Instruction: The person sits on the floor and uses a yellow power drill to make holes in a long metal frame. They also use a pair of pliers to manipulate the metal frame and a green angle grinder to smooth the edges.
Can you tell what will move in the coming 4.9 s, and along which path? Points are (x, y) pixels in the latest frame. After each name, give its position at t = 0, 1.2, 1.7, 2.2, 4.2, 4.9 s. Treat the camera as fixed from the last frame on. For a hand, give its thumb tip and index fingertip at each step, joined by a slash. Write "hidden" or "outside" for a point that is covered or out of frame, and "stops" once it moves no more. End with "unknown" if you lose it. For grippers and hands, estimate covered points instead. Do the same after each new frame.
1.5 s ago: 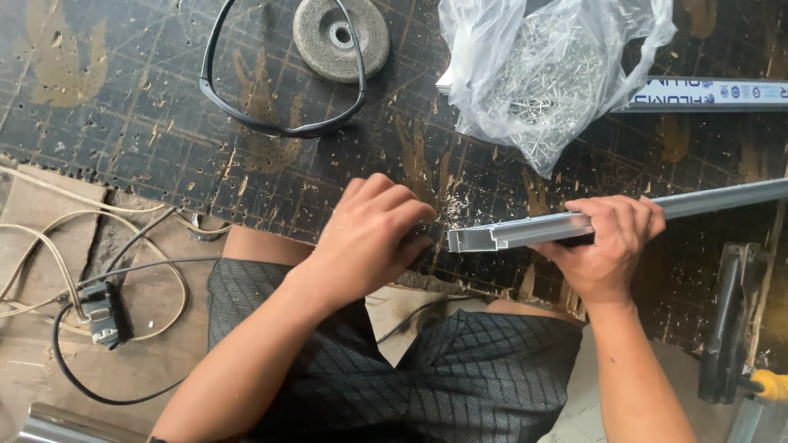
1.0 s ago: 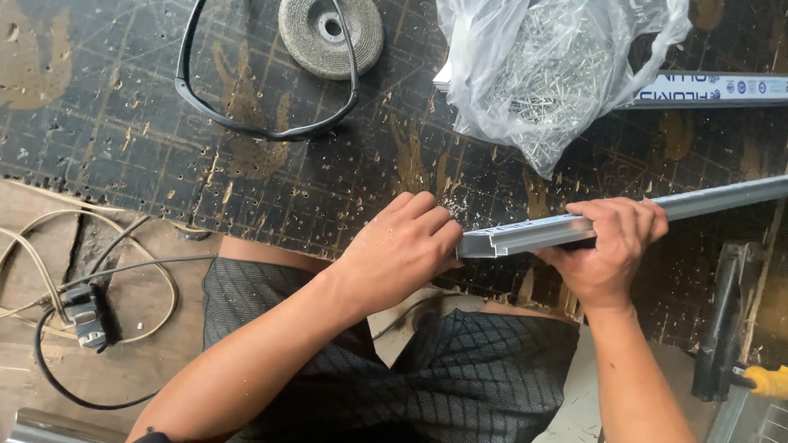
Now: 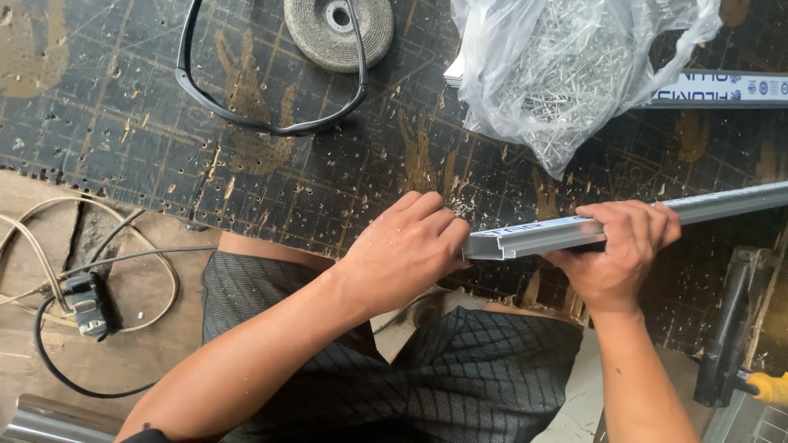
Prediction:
long grey aluminium frame profile: (625, 221) (592, 242) (527, 242) (515, 222) (734, 267) (733, 232)
yellow power drill: (771, 389) hidden hidden hidden hidden (771, 426)
left hand: (465, 259)/(444, 245) (468, 266)/(446, 251) (468, 267)/(458, 227) (461, 263)/(471, 221) (443, 280)/(451, 229) (457, 266)/(455, 229)

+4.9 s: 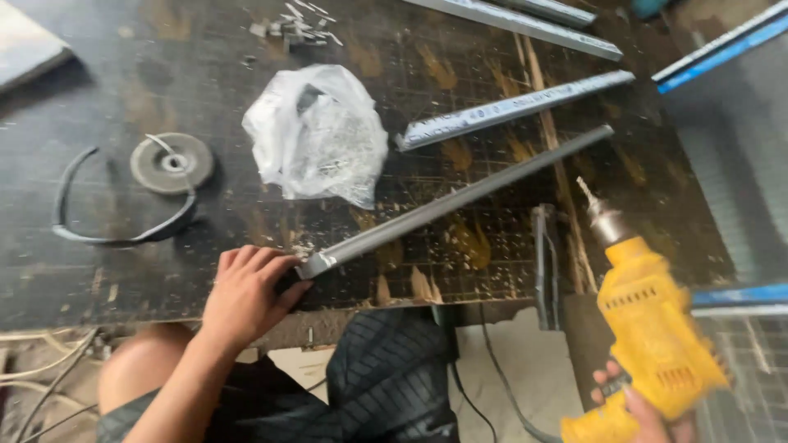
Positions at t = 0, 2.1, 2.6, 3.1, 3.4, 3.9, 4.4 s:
long grey aluminium frame profile: (462, 197) (391, 215) (551, 122) (474, 157) (464, 161) stops
yellow power drill: (653, 332) hidden (482, 192) (401, 212) (396, 213) (390, 211) (389, 210)
left hand: (307, 287)/(298, 263) (307, 279)/(293, 263) (307, 284)/(292, 264) (301, 287)/(274, 283) stops

